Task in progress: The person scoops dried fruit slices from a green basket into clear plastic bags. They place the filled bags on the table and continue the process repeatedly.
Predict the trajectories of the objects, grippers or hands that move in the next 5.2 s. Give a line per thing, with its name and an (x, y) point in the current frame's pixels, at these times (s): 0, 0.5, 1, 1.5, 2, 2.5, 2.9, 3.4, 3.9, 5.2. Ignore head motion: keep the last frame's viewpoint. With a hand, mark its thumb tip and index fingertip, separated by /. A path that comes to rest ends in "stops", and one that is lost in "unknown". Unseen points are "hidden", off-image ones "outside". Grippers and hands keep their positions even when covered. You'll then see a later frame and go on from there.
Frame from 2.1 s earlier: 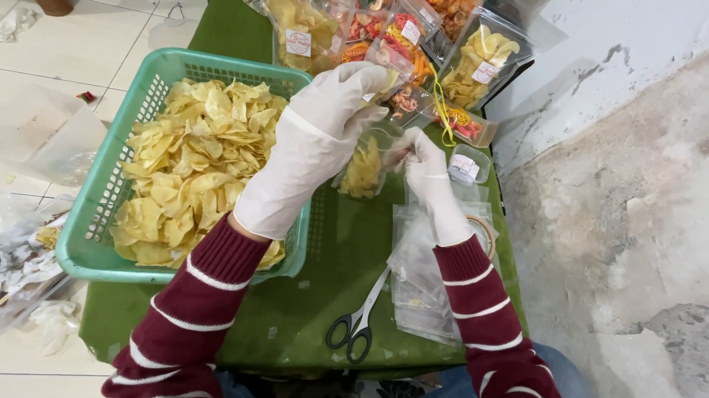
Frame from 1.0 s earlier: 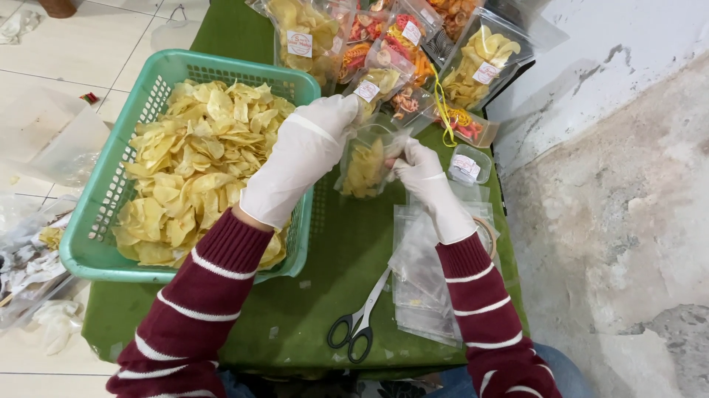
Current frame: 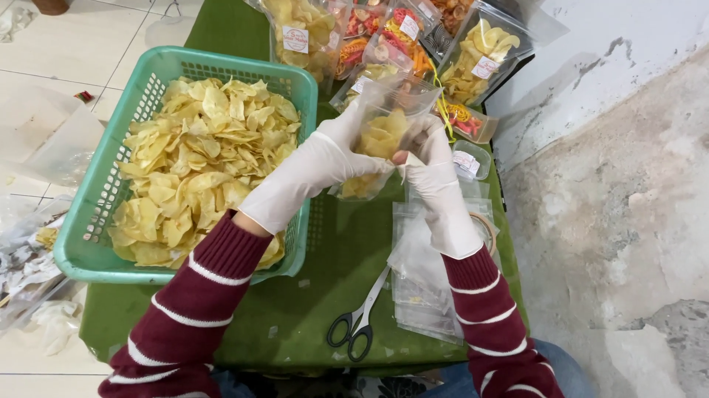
clear plastic bag of dried slices: (382, 138) (389, 130) (395, 117) (388, 133) (371, 162) (375, 160) (371, 158) (370, 154) (374, 156) (356, 162)
left hand: (414, 167)/(398, 86) (409, 171)/(391, 95) (409, 161)/(391, 89) (411, 167)/(393, 99) (401, 157)/(394, 121) (366, 101)/(376, 102) (365, 117)/(376, 112) (361, 103)/(363, 86) (361, 111)/(366, 98) (245, 170)/(244, 153)
right hand: (390, 150)/(413, 132) (387, 138)/(416, 115) (383, 148)/(418, 99) (406, 135)/(414, 137) (405, 134)/(411, 133) (420, 135)/(422, 131) (405, 130)/(407, 140) (409, 131)/(403, 135) (411, 135)/(404, 136) (394, 137)/(389, 146)

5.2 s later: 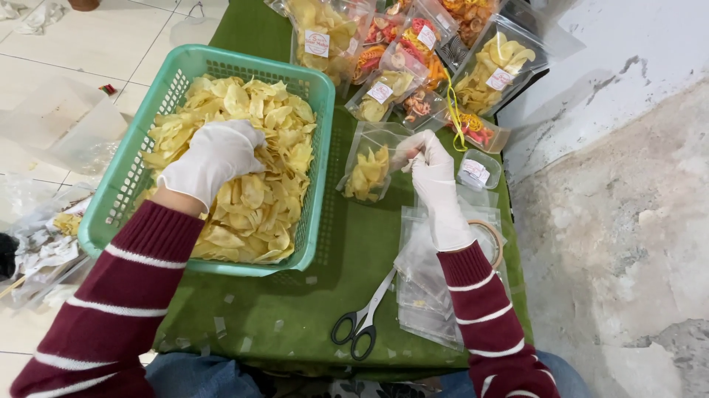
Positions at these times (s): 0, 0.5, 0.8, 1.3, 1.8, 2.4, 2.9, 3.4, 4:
handful of yellow dried slices: hidden hidden hidden hidden hidden hidden (273, 98) (377, 102) (393, 131)
left hand: (261, 166)/(261, 150) (266, 179)/(265, 146) (263, 174)/(268, 149) (262, 160)/(267, 146) (263, 164)/(267, 155) (265, 113)/(264, 102) (292, 107)/(286, 103) (376, 107)/(388, 94) (394, 134)/(396, 128)
right hand: (408, 142)/(402, 150) (405, 144)/(399, 153) (406, 141)/(401, 151) (404, 143)/(401, 150) (402, 142)/(402, 150) (402, 143)/(400, 149) (414, 156)/(402, 149) (411, 154)/(401, 151) (405, 146)/(403, 152)

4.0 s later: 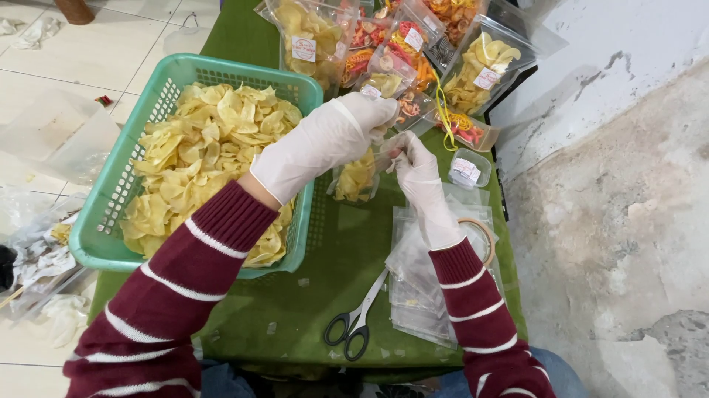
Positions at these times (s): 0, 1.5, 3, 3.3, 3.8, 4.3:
clear plastic bag of dried slices: (358, 172) (358, 168) (355, 176) (354, 175) (367, 151) (367, 153)
left hand: (379, 134)/(381, 128) (384, 114)/(410, 91) (368, 170)/(363, 162) (363, 157)/(357, 155) (372, 162)/(352, 85) (385, 168)/(379, 125)
right hand: (392, 146)/(390, 152) (388, 144)/(388, 152) (381, 146)/(380, 152) (353, 170)/(369, 147) (398, 164)/(403, 146) (371, 151)/(393, 131)

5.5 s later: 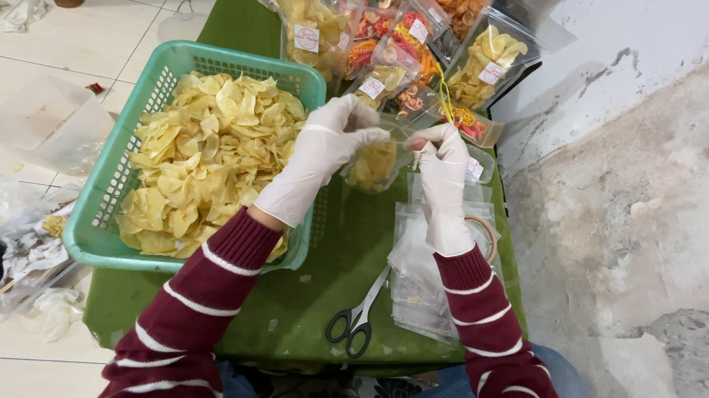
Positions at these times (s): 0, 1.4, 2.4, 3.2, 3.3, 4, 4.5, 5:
handful of yellow dried slices: hidden hidden hidden hidden hidden (256, 99) (395, 90) (387, 105)
left hand: (387, 136)/(375, 120) (257, 165)/(260, 141) (254, 120)/(258, 110) (231, 161)/(238, 145) (235, 165)/(245, 144) (257, 121)/(262, 109) (399, 96)/(399, 77) (385, 113)/(389, 97)
right hand: (412, 130)/(416, 139) (401, 138)/(403, 141) (398, 137)/(400, 142) (399, 138)/(400, 144) (398, 137)/(399, 143) (412, 145)/(404, 144) stops

